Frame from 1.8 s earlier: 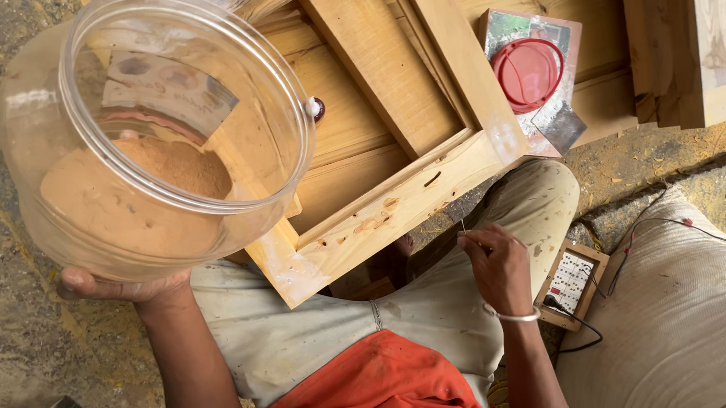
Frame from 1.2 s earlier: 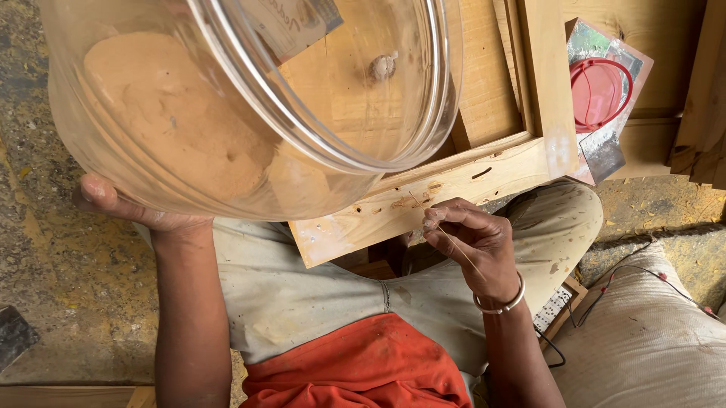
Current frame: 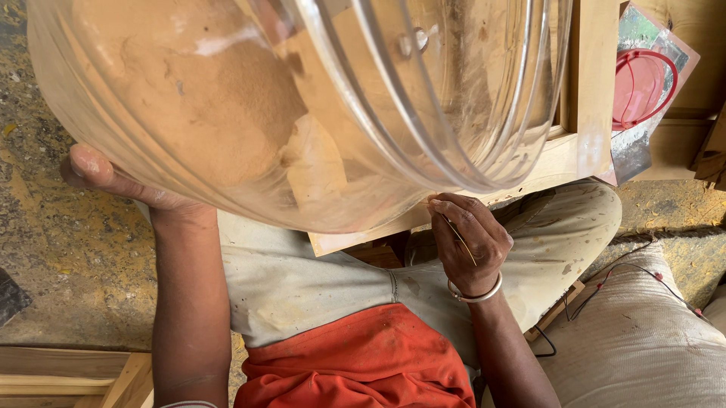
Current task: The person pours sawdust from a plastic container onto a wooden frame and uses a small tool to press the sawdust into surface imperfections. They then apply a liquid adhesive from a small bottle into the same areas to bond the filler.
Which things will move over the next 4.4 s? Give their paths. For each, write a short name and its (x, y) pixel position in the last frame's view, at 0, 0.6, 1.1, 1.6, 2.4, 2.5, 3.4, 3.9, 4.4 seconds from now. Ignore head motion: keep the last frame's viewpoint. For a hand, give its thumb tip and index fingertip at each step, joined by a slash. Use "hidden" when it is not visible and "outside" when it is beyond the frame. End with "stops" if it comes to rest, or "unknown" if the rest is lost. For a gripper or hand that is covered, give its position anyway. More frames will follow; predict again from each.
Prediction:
clear plastic jar of sawdust: (293, 82) (297, 80) (279, 76) (267, 77) (257, 75) (257, 75) (254, 60) (246, 46) (233, 45)
thin wooden stick: (458, 237) (473, 233) (468, 231) (497, 236) (486, 227) (493, 227) (506, 225) (516, 168) (522, 169)
left hand: (87, 164)/(97, 48) (91, 161)/(99, 46) (93, 166)/(104, 51) (93, 164)/(105, 47) (83, 164)/(107, 50) (79, 165)/(106, 49) (90, 160)/(109, 39) (89, 157)/(109, 37) (73, 156)/(107, 41)
right hand: (435, 206)/(439, 200) (447, 204)/(451, 198) (448, 208)/(453, 202) (466, 208)/(472, 203) (462, 206)/(466, 199) (465, 205)/(468, 198) (477, 203)/(478, 197) (507, 185)/(544, 171) (382, 269)/(399, 203)

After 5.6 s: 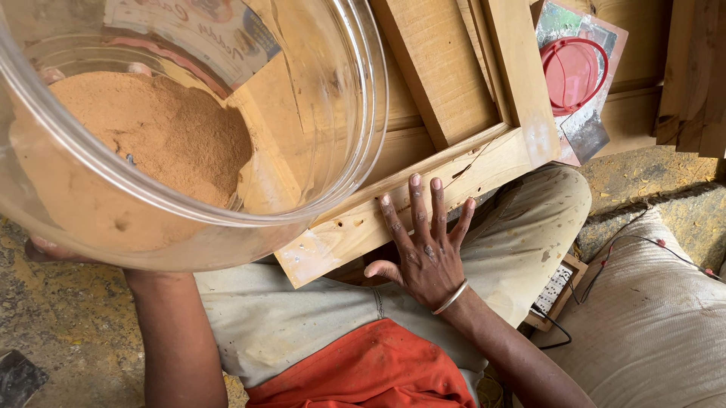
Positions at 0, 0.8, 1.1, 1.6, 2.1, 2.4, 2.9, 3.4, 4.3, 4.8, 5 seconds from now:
clear plastic jar of sawdust: hidden hidden hidden hidden hidden hidden (182, 91) (332, 189) (379, 169) (309, 113) (316, 113)
right hand: (364, 271)/(386, 195) (372, 282)/(379, 215) (373, 279)/(387, 209) (359, 276)/(376, 201) (367, 267)/(390, 198) (385, 252)/(416, 184) (384, 264)/(406, 197) (509, 241)/(503, 212) (477, 176)/(468, 129) (444, 216)/(438, 211) (438, 214)/(426, 205)

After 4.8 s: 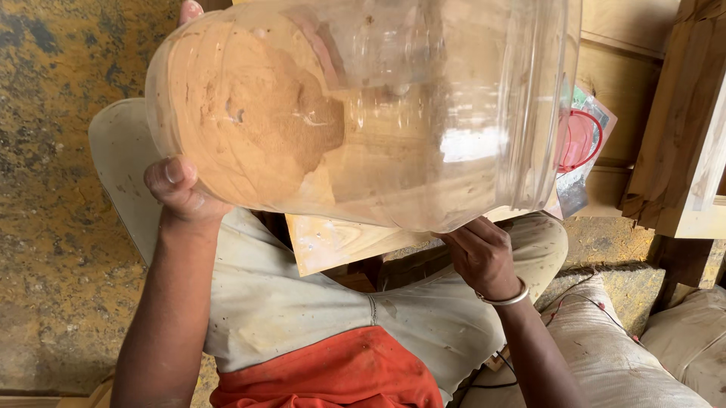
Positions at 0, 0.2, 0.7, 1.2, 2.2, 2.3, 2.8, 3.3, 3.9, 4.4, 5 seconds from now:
clear plastic jar of sawdust: (363, 108) (363, 110) (385, 124) (374, 128) (400, 114) (400, 112) (403, 112) (320, 100) (291, 83) (297, 85) (448, 210)
left hand: (192, 168)/(199, 41) (178, 166)/(201, 70) (168, 177)/(182, 76) (169, 177)/(185, 78) (185, 172)/(221, 82) (185, 173)/(223, 83) (191, 171)/(225, 86) (159, 164)/(183, 69) (149, 144)/(165, 55) (152, 148)/(168, 44) (322, 241)/(324, 81)
right hand: (443, 233)/(439, 227) (434, 232)/(426, 221) (443, 238)/(436, 216) (439, 238)/(437, 208) (369, 228)/(361, 214) (370, 230)/(361, 215) (380, 227)/(376, 211) (480, 214)/(479, 207) (488, 192)/(496, 195) (518, 200)/(520, 202) (471, 245)/(468, 212)

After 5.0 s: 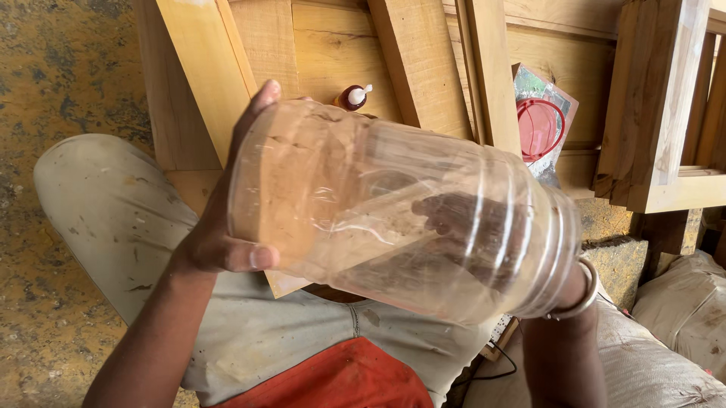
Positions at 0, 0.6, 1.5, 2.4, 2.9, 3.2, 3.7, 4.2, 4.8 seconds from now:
clear plastic jar of sawdust: (399, 210) (523, 195) (305, 106) (211, 117) (214, 117) (214, 120) (203, 105) (205, 84) (203, 80)
left hand: (275, 252)/(267, 93) (390, 225)/(377, 61) (145, 178)/(144, 23) (60, 198)/(74, 94) (59, 198)/(75, 95) (60, 195)/(79, 94) (55, 189)/(59, 67) (58, 170)/(86, 57) (50, 161)/(89, 61)
right hand: (429, 241)/(422, 209) (521, 188)/(495, 134) (515, 210)/(512, 208) (450, 204)/(431, 189) (450, 200)/(434, 186) (447, 199)/(440, 188) (443, 205)/(435, 194) (436, 207)/(431, 197) (443, 198)/(441, 188)

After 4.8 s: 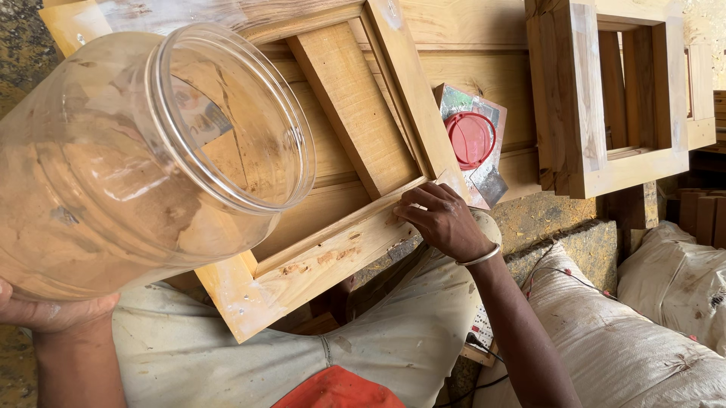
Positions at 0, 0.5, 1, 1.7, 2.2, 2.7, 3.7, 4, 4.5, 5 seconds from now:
clear plastic jar of sawdust: (136, 164) (136, 162) (131, 166) (126, 161) (115, 153) (121, 160) (114, 173) (104, 155) (68, 160) (66, 180)
thin wooden stick: (431, 189) (431, 189) (431, 189) (431, 189) (431, 189) (431, 189) (431, 189) (440, 218) (456, 269) (452, 279)
left hand: outside/(24, 171) outside/(23, 176) outside/(15, 181) outside/(34, 176) outside/(2, 168) outside/(12, 184) outside/(13, 178) outside outside outside
right hand: (403, 218)/(399, 209) (402, 223)/(397, 214) (397, 221)/(397, 209) (404, 225)/(398, 217) (401, 213)/(403, 205) (414, 228)/(421, 221) (426, 214)/(418, 205) (418, 222)/(420, 208) (443, 263)/(444, 246) (428, 250)/(437, 250)

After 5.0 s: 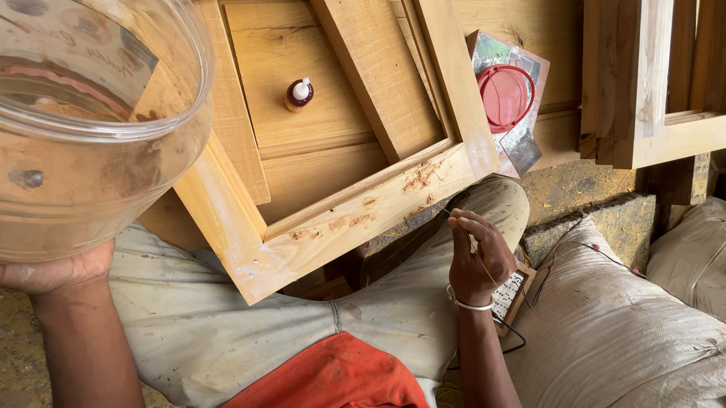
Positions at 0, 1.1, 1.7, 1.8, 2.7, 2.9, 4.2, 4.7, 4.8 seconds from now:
clear plastic jar of sawdust: (85, 122) (96, 134) (85, 134) (87, 136) (96, 138) (98, 137) (91, 137) (89, 143) (93, 144)
thin wooden stick: (474, 249) (427, 233) (454, 206) (475, 202) (477, 218) (474, 216) (468, 226) (464, 235) (454, 231)
left hand: outside/(14, 120) outside/(33, 140) outside/(19, 129) outside/(23, 131) (11, 215)/(47, 159) (16, 223)/(51, 156) outside/(32, 150) outside/(36, 155) outside/(41, 152)
right hand: (451, 219)/(461, 219) (431, 219)/(433, 218) (455, 200)/(460, 202) (461, 195)/(468, 193) (445, 213)/(456, 212) (446, 209)/(455, 210) (435, 216)/(443, 217) (436, 219)/(441, 211) (433, 218)/(435, 212)

